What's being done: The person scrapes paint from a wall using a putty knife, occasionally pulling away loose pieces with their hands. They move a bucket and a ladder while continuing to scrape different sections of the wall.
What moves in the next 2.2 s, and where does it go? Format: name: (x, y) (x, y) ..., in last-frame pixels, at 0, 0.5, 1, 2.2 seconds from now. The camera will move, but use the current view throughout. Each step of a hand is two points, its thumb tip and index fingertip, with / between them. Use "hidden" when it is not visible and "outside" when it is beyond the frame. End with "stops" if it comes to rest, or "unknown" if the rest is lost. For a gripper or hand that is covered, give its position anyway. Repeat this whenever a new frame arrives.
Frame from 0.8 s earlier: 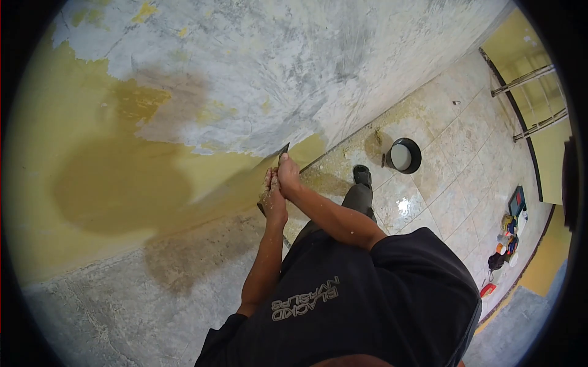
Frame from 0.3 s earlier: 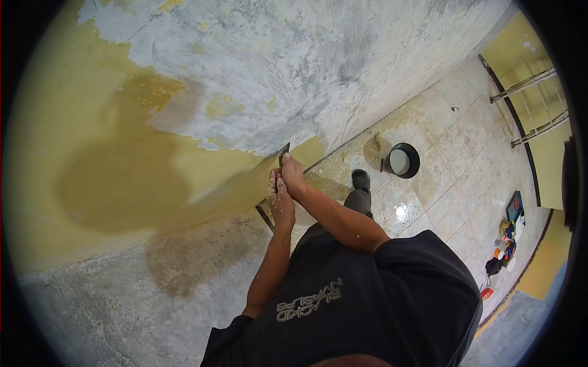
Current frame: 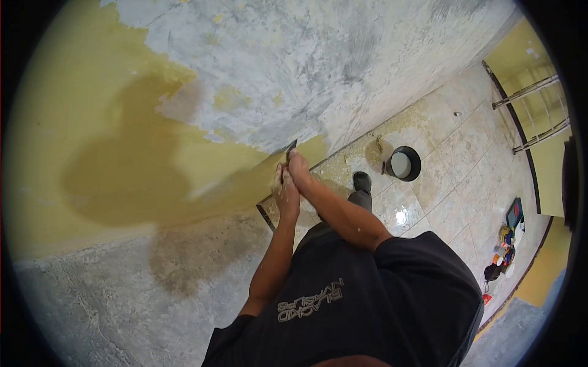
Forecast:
metal putty knife: (290, 149) (282, 149) (283, 150) (310, 107)
left hand: (286, 172)/(283, 166) (278, 173)/(278, 166) (281, 172)/(275, 165) (297, 132)/(314, 123)
right hand: (294, 150)/(286, 160) (285, 151)/(277, 160) (286, 150)/(279, 162) (301, 130)/(299, 107)

